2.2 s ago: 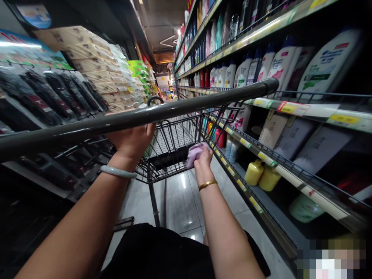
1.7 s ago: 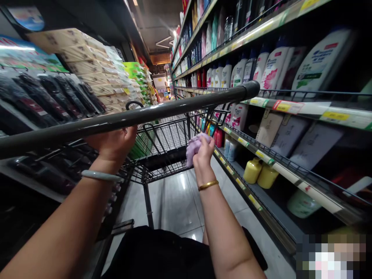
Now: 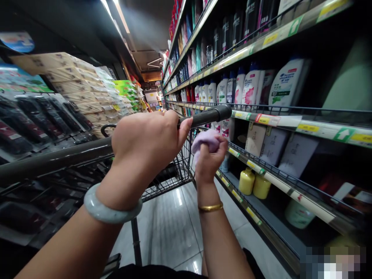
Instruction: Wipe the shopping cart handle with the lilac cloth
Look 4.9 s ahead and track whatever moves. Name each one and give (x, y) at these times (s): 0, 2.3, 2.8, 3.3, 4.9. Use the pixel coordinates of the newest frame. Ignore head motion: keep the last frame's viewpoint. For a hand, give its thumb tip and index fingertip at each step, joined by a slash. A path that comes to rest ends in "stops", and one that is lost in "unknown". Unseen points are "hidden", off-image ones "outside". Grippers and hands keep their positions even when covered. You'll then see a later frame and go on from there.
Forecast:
dark metal shopping cart: (160, 159) (135, 164) (136, 160) (137, 159) hidden
lilac cloth: (205, 143) hidden (181, 169) (173, 152) (154, 163)
left hand: (189, 119)/(171, 129) (137, 130)/(122, 141) (111, 126)/(95, 147) (104, 119)/(112, 106) unknown

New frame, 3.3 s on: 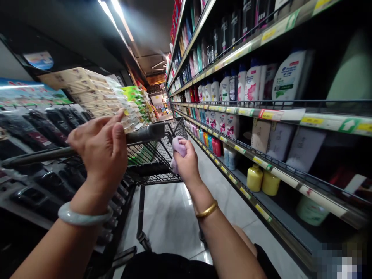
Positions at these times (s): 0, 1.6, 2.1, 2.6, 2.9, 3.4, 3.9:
dark metal shopping cart: (148, 157) hidden hidden hidden (88, 182) (52, 203) (70, 200)
lilac cloth: (178, 150) (163, 159) (163, 157) (146, 152) (74, 151) (124, 163) (144, 164)
right hand: (176, 150)/(177, 144) (161, 159)/(153, 154) (161, 160)/(155, 153) (153, 160)/(141, 149) (97, 149)/(77, 146) (130, 155)/(126, 156) (148, 171)/(140, 166)

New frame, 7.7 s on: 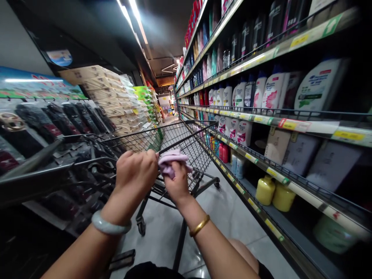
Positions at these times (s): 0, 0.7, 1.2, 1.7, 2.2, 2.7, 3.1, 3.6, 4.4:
dark metal shopping cart: (160, 153) (152, 163) (148, 168) (137, 180) (138, 191) (148, 189) (146, 181) (140, 168) (141, 174)
lilac cloth: (173, 163) (173, 168) (177, 165) (148, 172) (145, 169) (152, 174) (147, 166) (168, 177) (164, 188)
left hand: (155, 154)/(151, 165) (139, 160)/(132, 174) (131, 165)/(124, 177) (123, 168)/(118, 175) (117, 169)/(114, 174) (118, 165)/(118, 170) (118, 162)/(124, 165) (134, 158)/(134, 148) (142, 160)/(144, 157)
right hand: (167, 171)/(165, 160) (171, 170)/(171, 159) (172, 168)/(172, 155) (129, 160)/(129, 163) (140, 156)/(140, 157) (145, 169)/(137, 159) (152, 152)/(144, 148) (166, 182)/(163, 173) (168, 184)/(163, 181)

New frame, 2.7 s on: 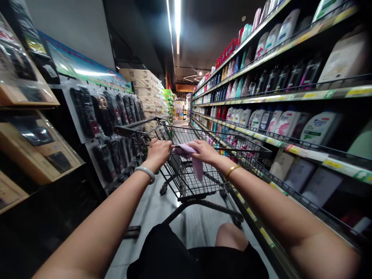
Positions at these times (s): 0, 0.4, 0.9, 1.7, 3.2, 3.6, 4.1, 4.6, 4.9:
dark metal shopping cart: (189, 167) (189, 161) (189, 151) (186, 156) (199, 150) stops
lilac cloth: (193, 157) (190, 152) (198, 164) (194, 171) (206, 156) (203, 153) (207, 155) (215, 154) (208, 155)
left hand: (173, 146)/(169, 150) (174, 144)/(173, 148) (185, 144)/(184, 138) (187, 147)/(187, 146) (205, 155)/(202, 157) (197, 150)/(199, 157) (198, 150)/(197, 143) stops
right hand: (190, 153)/(184, 146) (195, 143)/(190, 140) (195, 167)/(196, 160) (198, 169)/(194, 166) (212, 148)/(213, 143) (205, 157)/(202, 148) (204, 159)/(200, 155) (212, 156)/(210, 152) (209, 158)/(205, 153)

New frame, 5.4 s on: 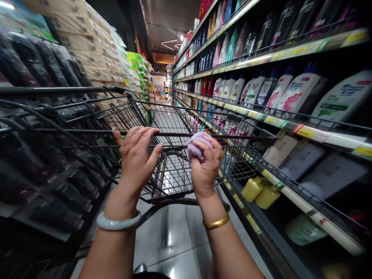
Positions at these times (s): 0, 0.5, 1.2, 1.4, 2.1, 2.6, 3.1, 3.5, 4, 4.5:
dark metal shopping cart: (169, 149) (168, 148) (165, 149) (165, 151) (162, 150) (161, 150) (164, 149) (164, 148) (172, 147) (187, 146)
lilac cloth: (199, 146) (203, 145) (171, 154) (196, 146) (169, 160) (175, 158) (182, 157) (177, 160) (177, 163) (194, 150)
left hand: (160, 145)/(162, 132) (159, 144)/(161, 132) (158, 141)/(159, 133) (157, 142)/(159, 133) (158, 145)/(158, 131) (147, 151)/(145, 145) (151, 151)/(151, 142) (152, 152)/(150, 140) (163, 154)/(164, 149) (190, 131)/(189, 126)
right hand: (194, 151)/(189, 144) (199, 149)/(194, 142) (178, 158)/(167, 152) (192, 150)/(186, 142) (176, 164)/(165, 160) (178, 166)/(166, 161) (181, 166)/(170, 161) (180, 169)/(169, 164) (182, 170)/(172, 166) (197, 155)/(187, 149)

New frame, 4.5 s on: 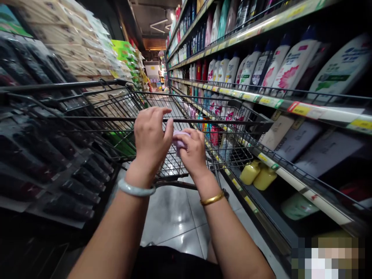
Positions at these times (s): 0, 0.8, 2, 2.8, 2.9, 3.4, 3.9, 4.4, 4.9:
dark metal shopping cart: (167, 136) (170, 137) (163, 136) (148, 139) (145, 139) (138, 140) (123, 147) (124, 149) (115, 154)
lilac cloth: (181, 139) (200, 132) (194, 137) (202, 150) (200, 150) (195, 147) (189, 162) (191, 193) (195, 235)
left hand: (170, 120)/(171, 115) (170, 112)/(166, 126) (139, 114)/(140, 128) (189, 124)/(186, 136) (189, 124)/(187, 135) (178, 126)/(176, 138) (162, 133)/(161, 146) (235, 170)/(220, 173) (201, 189)/(192, 190)
right hand: (184, 144)/(173, 139) (206, 134)/(201, 127) (200, 143)/(186, 139) (188, 161)/(188, 164) (188, 162)/(190, 164) (188, 172)/(187, 170) (183, 194)/(184, 191) (190, 211)/(183, 215) (197, 236)/(186, 233)

